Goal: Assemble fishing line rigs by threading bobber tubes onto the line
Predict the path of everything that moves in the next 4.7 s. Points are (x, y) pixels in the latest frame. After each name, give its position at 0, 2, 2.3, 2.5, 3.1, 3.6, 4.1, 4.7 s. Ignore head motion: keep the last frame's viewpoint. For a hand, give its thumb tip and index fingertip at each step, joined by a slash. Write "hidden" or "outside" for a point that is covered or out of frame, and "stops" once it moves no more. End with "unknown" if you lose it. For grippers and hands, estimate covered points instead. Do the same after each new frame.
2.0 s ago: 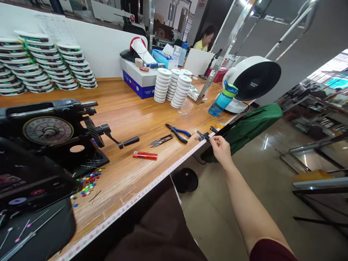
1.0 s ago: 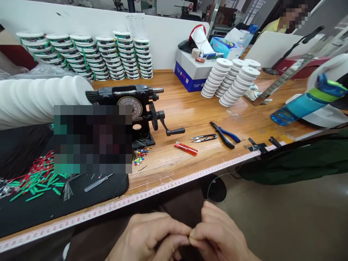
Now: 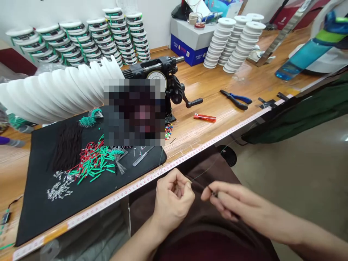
black metal thread snips: (222, 202) (226, 111) stops
thin dark brown tube: hidden hidden hidden hidden (194, 167) (212, 158) (207, 169) (185, 176)
thin clear fishing line: (202, 174) hidden hidden hidden hidden (222, 186) (219, 185) (215, 185)
left hand: (192, 185)/(188, 191) (41, 160)/(41, 166) (65, 145)/(63, 164) unknown
right hand: (215, 187)/(205, 194) (194, 189)/(199, 198) (192, 189)/(196, 199) (199, 184)/(200, 191) (206, 182)/(203, 185) (218, 167)/(217, 164) (222, 162)/(219, 163) (219, 182)/(222, 192)

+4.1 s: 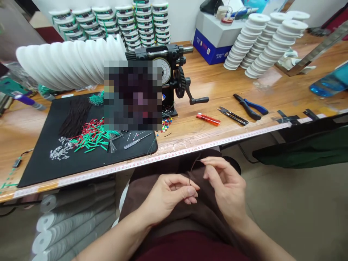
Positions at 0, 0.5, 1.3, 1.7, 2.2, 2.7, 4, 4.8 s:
red lighter: (208, 119) (208, 119) (208, 119) (208, 119) (208, 119) (208, 119) (202, 168) (207, 167)
thin dark brown tube: (191, 170) (167, 170) (168, 171) (168, 171) (169, 171) (168, 171) (157, 166) (156, 165)
thin clear fishing line: (198, 188) (194, 187) (191, 190) (190, 190) (190, 191) (190, 192) (186, 169) hidden
left hand: (201, 190)/(199, 190) (190, 181)/(185, 179) (191, 180)/(186, 177) (189, 183)/(185, 179) (191, 183)/(187, 180) (191, 184)/(186, 181) (185, 167)/(185, 167) (184, 165)/(184, 166)
right hand: (209, 167)/(205, 166) (199, 185)/(200, 196) (196, 190)/(196, 200) (195, 191)/(196, 201) (193, 190)/(196, 201) (194, 188)/(197, 200) (189, 166)/(190, 173) (193, 161)/(191, 171)

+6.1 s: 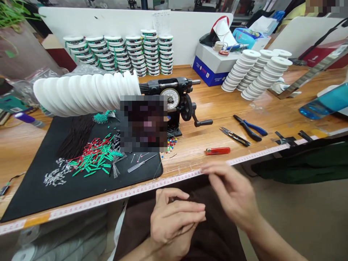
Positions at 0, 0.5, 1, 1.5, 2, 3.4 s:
thin dark brown tube: (166, 206) (167, 225) (173, 222) (172, 224) (171, 228) (171, 232)
left hand: (202, 215)/(210, 218) (198, 220)/(198, 220) (198, 221)/(194, 214) (197, 219)/(192, 213) (198, 221)/(193, 216) (199, 225)/(197, 229)
right hand: (210, 174)/(202, 172) (195, 218)/(197, 226) (204, 224)/(208, 236) (209, 224)/(209, 238) (207, 225)/(208, 237) (202, 224)/(202, 233)

